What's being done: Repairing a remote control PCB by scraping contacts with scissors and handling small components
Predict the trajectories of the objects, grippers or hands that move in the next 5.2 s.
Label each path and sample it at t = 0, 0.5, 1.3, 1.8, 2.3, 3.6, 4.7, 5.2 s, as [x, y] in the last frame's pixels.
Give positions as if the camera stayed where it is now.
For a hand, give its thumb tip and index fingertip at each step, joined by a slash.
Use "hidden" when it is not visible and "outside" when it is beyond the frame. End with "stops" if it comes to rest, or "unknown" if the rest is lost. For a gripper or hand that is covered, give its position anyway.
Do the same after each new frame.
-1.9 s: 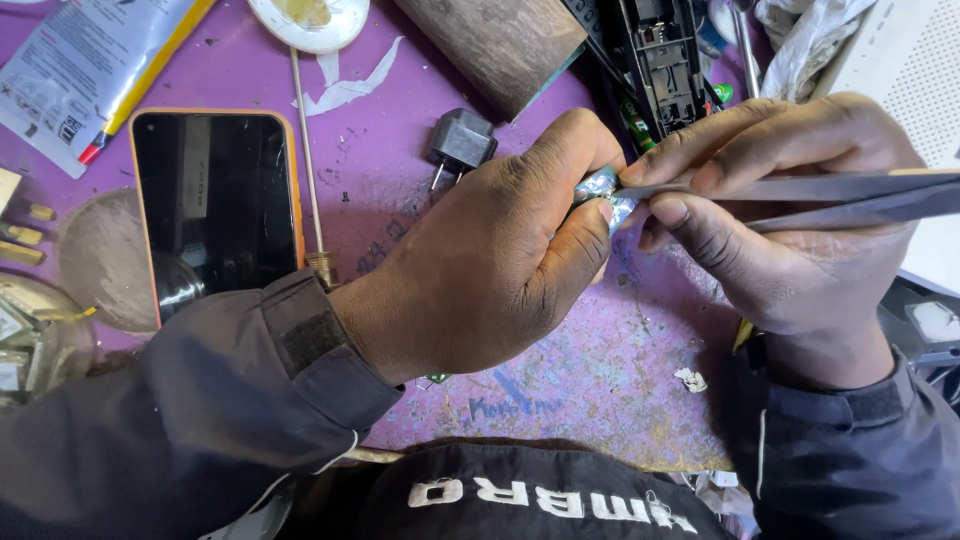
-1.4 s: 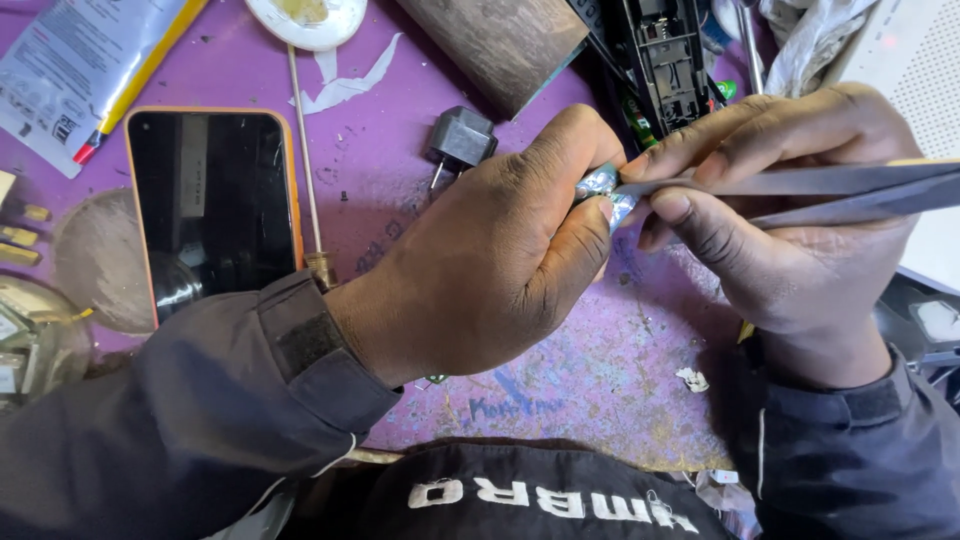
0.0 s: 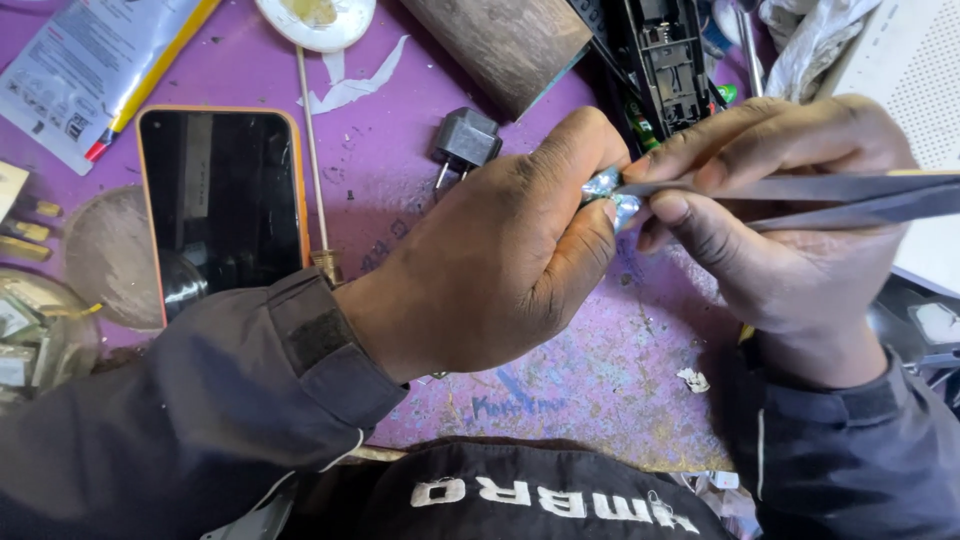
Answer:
green and brown remote circuit board: [619, 202] [617, 194] [615, 197] [589, 282] [594, 276] [623, 276] [637, 281] [637, 283]
black-handled scissors: [870, 197] [882, 183] [861, 185] [882, 172] [862, 177] [872, 215] [863, 223] [864, 225]
left hand: [608, 200]/[610, 196] [599, 209]/[619, 198] [592, 204]/[617, 198] [627, 192]/[630, 179] [625, 206]/[627, 181] [613, 190]/[604, 195] [620, 208]/[621, 201] [616, 206]/[618, 203]
right hand: [666, 198]/[700, 193] [700, 197]/[768, 160] [697, 192]/[774, 158] [709, 176]/[783, 150] [695, 181]/[747, 178] [690, 210]/[762, 183] [670, 211]/[735, 198] [670, 215]/[733, 203]

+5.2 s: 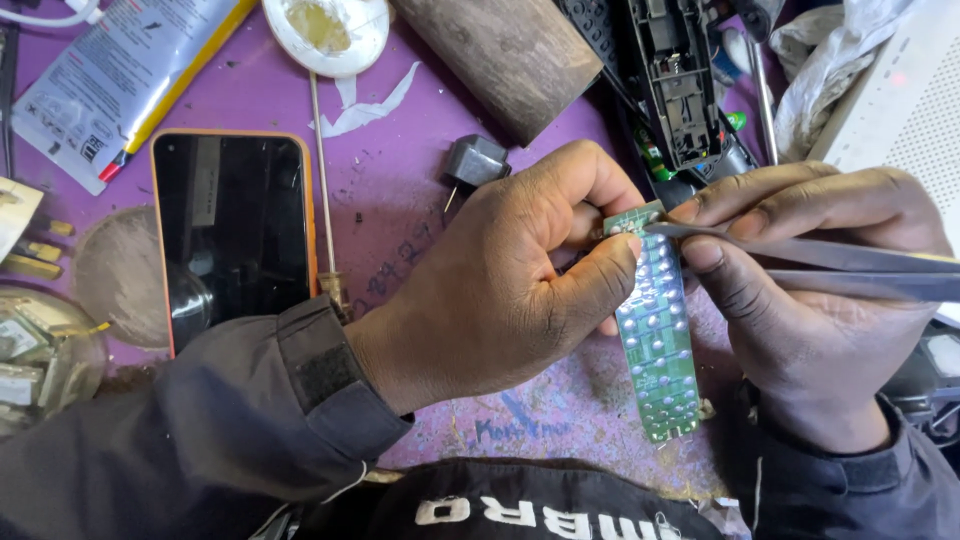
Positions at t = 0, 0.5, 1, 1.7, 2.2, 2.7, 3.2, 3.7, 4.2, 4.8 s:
green and brown remote circuit board: [654, 322] [656, 328] [652, 327] [639, 338] [637, 347] [644, 399] [635, 387] stops
black-handled scissors: [885, 270] [887, 275] [887, 278] [890, 287] [886, 289] [946, 349] [946, 354] [927, 346] [919, 346] [915, 353]
left hand: [634, 246]/[635, 241] [637, 250]/[637, 246] [637, 253]/[630, 253] [625, 253]/[625, 253] [627, 260]/[623, 265] [641, 305]/[635, 309] [631, 292]/[625, 291] [635, 290]/[629, 293] [632, 293]/[626, 297] [630, 299]/[621, 298]
right hand: [686, 250]/[750, 240] [688, 255]/[757, 240] [689, 259]/[744, 248] [682, 255]/[745, 240] [682, 259]/[740, 249] [688, 309]/[749, 301] [688, 297]/[749, 289] [685, 297]/[749, 289] [684, 293]/[754, 289] [680, 300]/[745, 297]

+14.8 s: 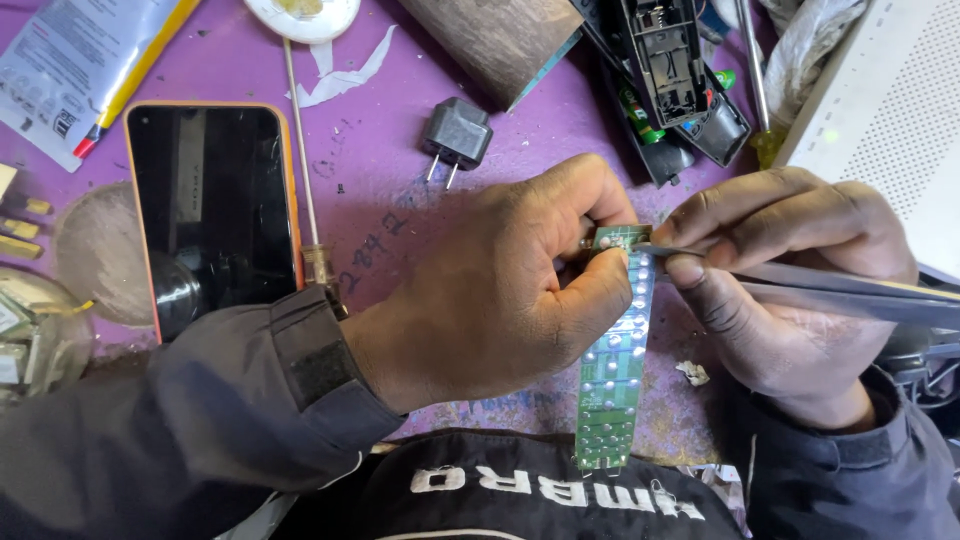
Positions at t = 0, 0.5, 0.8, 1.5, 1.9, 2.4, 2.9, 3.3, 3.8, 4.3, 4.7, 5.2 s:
green and brown remote circuit board: [614, 348] [613, 348] [613, 348] [615, 338] [612, 347] [618, 308] [748, 318] [741, 469] [611, 457] [623, 381] [619, 368] [618, 379]
black-handled scissors: [885, 299] [887, 299] [897, 295] outside outside outside [729, 329] [687, 292] stops
left hand: [611, 259]/[605, 259] [613, 257]/[605, 262] [615, 257]/[607, 262] [615, 253]/[611, 253] [602, 259]/[617, 261] [595, 204]/[598, 206] [629, 172]/[594, 141] [647, 350]/[618, 323] [541, 417]/[556, 384] [530, 411]/[549, 328] [527, 392]/[530, 325] [533, 390]/[548, 344]
right hand: [666, 257]/[738, 255] [665, 261]/[736, 259] [668, 261]/[741, 252] [729, 249]/[780, 202] [777, 226]/[781, 161] outside [763, 364]/[808, 334] [837, 402]/[848, 357] [585, 472]/[595, 416] [600, 395]/[584, 331] [598, 380]/[572, 304] [630, 407]/[579, 346]

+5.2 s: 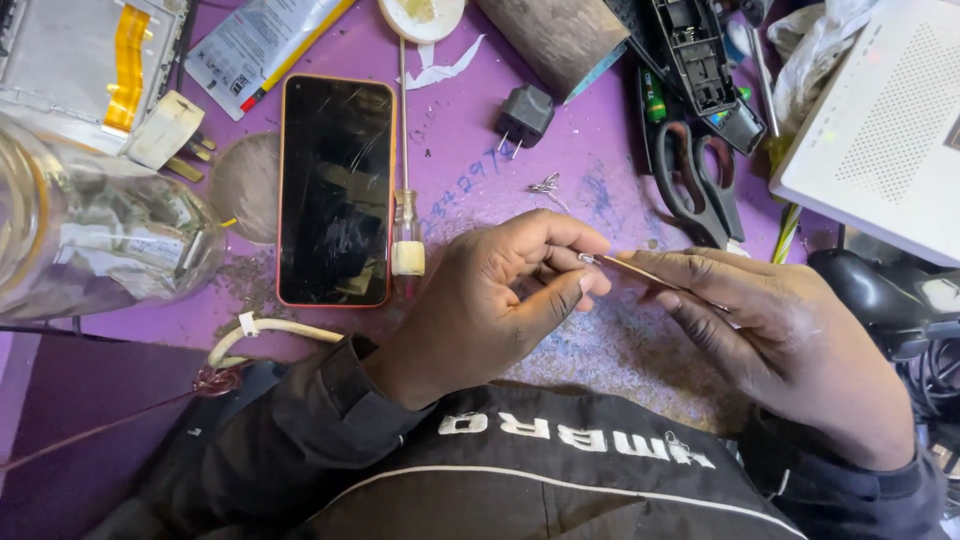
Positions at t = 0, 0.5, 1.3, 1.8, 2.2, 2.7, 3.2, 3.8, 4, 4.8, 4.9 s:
green and brown remote circuit board: [660, 280] [642, 290] [640, 293] [633, 296] [629, 298] [631, 290] [632, 287] [628, 288] [628, 288] [630, 298] [634, 302]
left hand: [592, 281]/[605, 251] [586, 272]/[597, 254] [594, 279]/[599, 255] [591, 276]/[593, 253] [592, 278]/[596, 260] [586, 274]/[591, 253] stops
right hand: [669, 309]/[626, 267] [657, 306]/[609, 263] [653, 304]/[601, 260] [648, 311]/[601, 264] [645, 315]/[601, 264] [647, 309]/[602, 266] [651, 304]/[602, 260] [646, 308]/[603, 261] [646, 310]/[601, 263] [639, 322]/[597, 267] [630, 346]/[607, 270]

